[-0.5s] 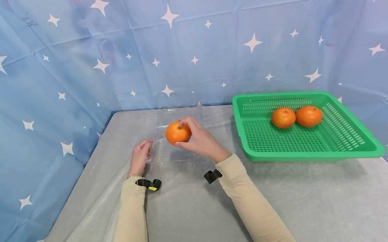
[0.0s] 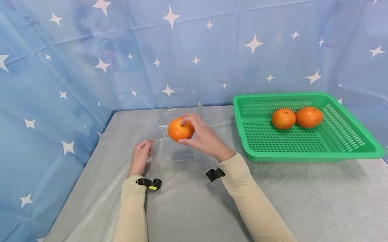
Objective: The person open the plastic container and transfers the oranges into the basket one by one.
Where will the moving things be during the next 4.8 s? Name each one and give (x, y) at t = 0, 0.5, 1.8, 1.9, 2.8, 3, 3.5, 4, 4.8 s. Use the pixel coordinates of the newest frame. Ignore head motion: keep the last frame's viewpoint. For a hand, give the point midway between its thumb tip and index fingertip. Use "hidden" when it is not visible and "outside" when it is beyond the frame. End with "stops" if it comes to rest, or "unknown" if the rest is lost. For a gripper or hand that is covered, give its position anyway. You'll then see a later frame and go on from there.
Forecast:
orange: (181, 130) (184, 126) (190, 123) (190, 122) (203, 115) (203, 115) (209, 114) (222, 109) (239, 104)
right hand: (185, 134) (188, 130) (195, 127) (197, 126) (209, 118) (208, 119) (214, 117) (228, 111) (243, 104)

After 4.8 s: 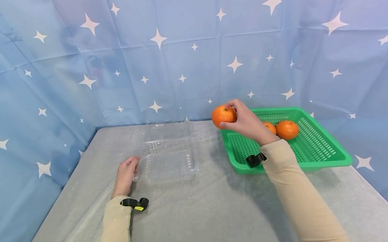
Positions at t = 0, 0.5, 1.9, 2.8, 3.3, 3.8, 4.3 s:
orange: (224, 117) (231, 117) (237, 120) (238, 130) (238, 133) stops
right hand: (228, 117) (236, 116) (240, 117) (241, 127) (241, 129) stops

